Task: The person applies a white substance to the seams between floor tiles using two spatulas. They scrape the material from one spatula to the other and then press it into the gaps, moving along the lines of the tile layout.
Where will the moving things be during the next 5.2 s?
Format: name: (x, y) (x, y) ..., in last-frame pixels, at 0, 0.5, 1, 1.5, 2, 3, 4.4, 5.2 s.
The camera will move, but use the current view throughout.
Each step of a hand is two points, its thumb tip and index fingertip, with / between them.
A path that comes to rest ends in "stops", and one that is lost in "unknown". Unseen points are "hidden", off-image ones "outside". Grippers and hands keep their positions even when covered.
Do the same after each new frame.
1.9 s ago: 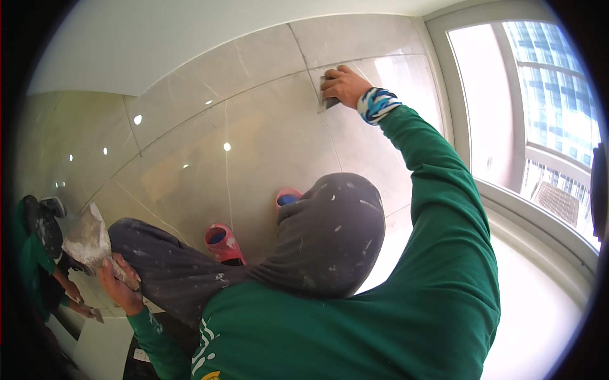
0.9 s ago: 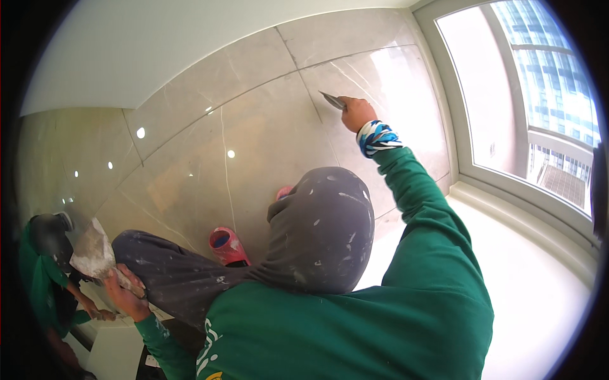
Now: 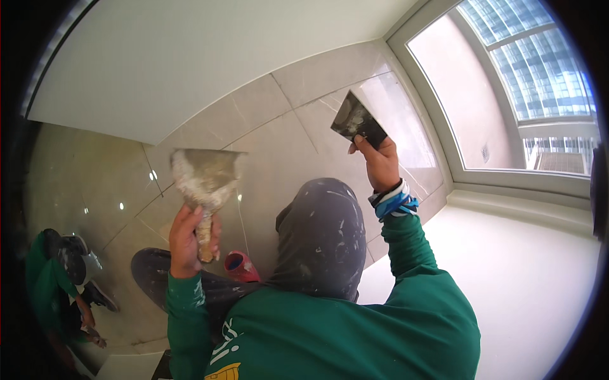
wide putty knife with wooden handle: (206, 185) (240, 196) (228, 169) (109, 242) (112, 242) (109, 239) (112, 242) (134, 210)
dark rectangular metal scraper: (359, 122) (308, 142) (377, 134) (325, 158) (316, 160) (329, 171) (332, 193) (333, 203)
left hand: (195, 208)/(209, 199) (226, 232)/(246, 221) (208, 201)/(209, 176) (118, 260)/(108, 252) (121, 261)/(112, 256) (118, 259)/(109, 252) (119, 260)/(111, 254) (142, 235)/(143, 229)
right hand: (355, 141)/(350, 134) (342, 141)/(314, 122) (390, 157)/(373, 152) (328, 169)/(327, 163) (318, 173)/(318, 167) (332, 184)/(331, 175) (340, 188)/(332, 186) (341, 198)/(334, 195)

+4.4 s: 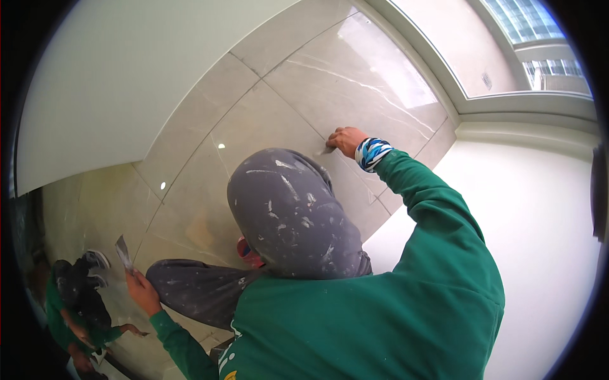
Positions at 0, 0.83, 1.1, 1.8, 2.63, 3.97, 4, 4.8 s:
wide putty knife with wooden handle: (125, 256) (130, 219) (158, 176) (157, 163) (115, 230) (121, 232) (121, 232) (119, 216)
dark rectangular metal scraper: (327, 148) (330, 158) (331, 102) (281, 81) (340, 153) (317, 143) (316, 137) (344, 147)
left hand: (135, 271)/(127, 267) (143, 240)/(143, 234) (155, 198)/(169, 191) (173, 205)/(177, 186) (123, 245)/(118, 242) (129, 248)/(123, 244) (129, 248)/(123, 244) (129, 235)/(134, 234)
right hand: (335, 141)/(327, 141) (338, 150)/(330, 150) (333, 116)/(327, 116) (293, 106)/(268, 93) (347, 166)/(344, 156) (325, 152)/(320, 148) (325, 146)/(319, 142) (359, 152)/(348, 148)

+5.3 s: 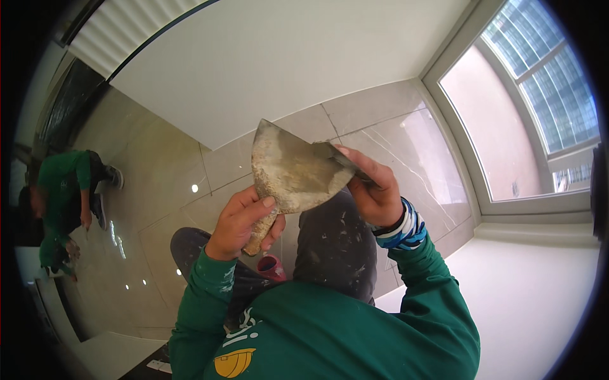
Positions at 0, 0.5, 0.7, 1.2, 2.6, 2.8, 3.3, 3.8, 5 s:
wide putty knife with wooden handle: (288, 178) (308, 171) (244, 157) (185, 184) (190, 187) (189, 185) (190, 186) (184, 189) (185, 185)
dark rectangular metal scraper: (341, 160) (355, 175) (414, 163) (391, 262) (380, 230) (372, 231) (399, 254) (365, 200) (362, 198)
left hand: (268, 198)/(285, 200) (275, 190)/(287, 165) (232, 182)/(233, 166) (182, 199)/(178, 195) (183, 202)/(180, 194) (183, 201)/(181, 193) (184, 199)/(182, 191) (178, 204)/(175, 197) (179, 199)/(177, 192)
right hand: (354, 173)/(336, 150) (374, 172)/(352, 169) (419, 184)/(409, 178) (391, 274)/(394, 264) (376, 247)/(380, 237) (372, 245)/(374, 236) (391, 260)/(392, 258) (364, 211)/(366, 210) (372, 203)/(366, 199)

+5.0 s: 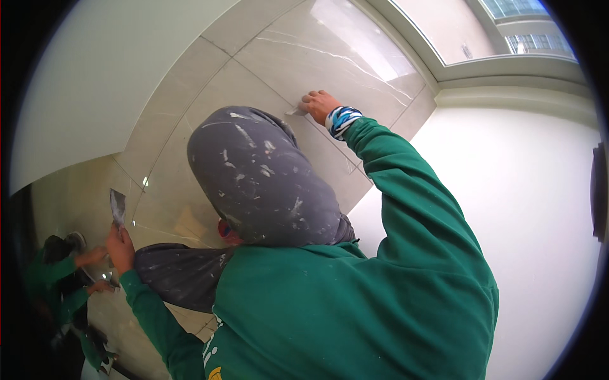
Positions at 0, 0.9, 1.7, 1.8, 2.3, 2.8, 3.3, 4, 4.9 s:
wide putty knife with wooden handle: (118, 209) (100, 138) outside outside outside outside outside outside hidden
dark rectangular metal scraper: (299, 109) (94, 99) (55, 145) (65, 137) (150, 193) (188, 177) (153, 182) (87, 192) (133, 242)
left hand: (121, 227)/(116, 221) (109, 158)/(119, 149) outside outside outside outside outside (263, 379)/(260, 378) unknown
right hand: (313, 110)/(304, 108) (116, 84)/(78, 112) (51, 141)/(53, 140) (57, 138)/(61, 134) (140, 192)/(145, 188) (192, 178)/(198, 163) (184, 171)/(193, 155) (80, 193)/(86, 186) (125, 244)/(129, 240)

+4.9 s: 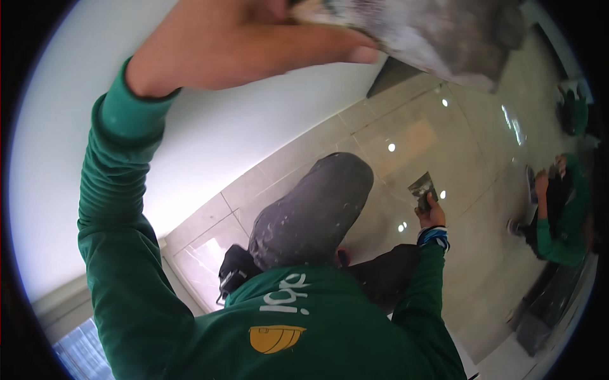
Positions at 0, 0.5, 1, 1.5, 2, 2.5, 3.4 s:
wide putty knife with wooden handle: (428, 33) (442, 64) (424, 47) (326, 118) (294, 217) (294, 243) (293, 252)
dark rectangular metal scraper: (423, 191) (436, 193) (396, 202) (392, 204) (316, 215) (346, 228) (346, 223)
left hand: (365, 41)/(405, 14) (411, 124)/(407, 88) (394, 90)/(374, 64) (310, 155)/(320, 132) (288, 238)/(283, 221) (278, 260)/(288, 258) (279, 272)/(291, 268)
right hand: (431, 193)/(428, 193) (441, 205)/(434, 194) (409, 203)/(397, 200) (404, 205)/(391, 199) (326, 213)/(315, 218) (353, 242)/(334, 219) (357, 238)/(342, 216)

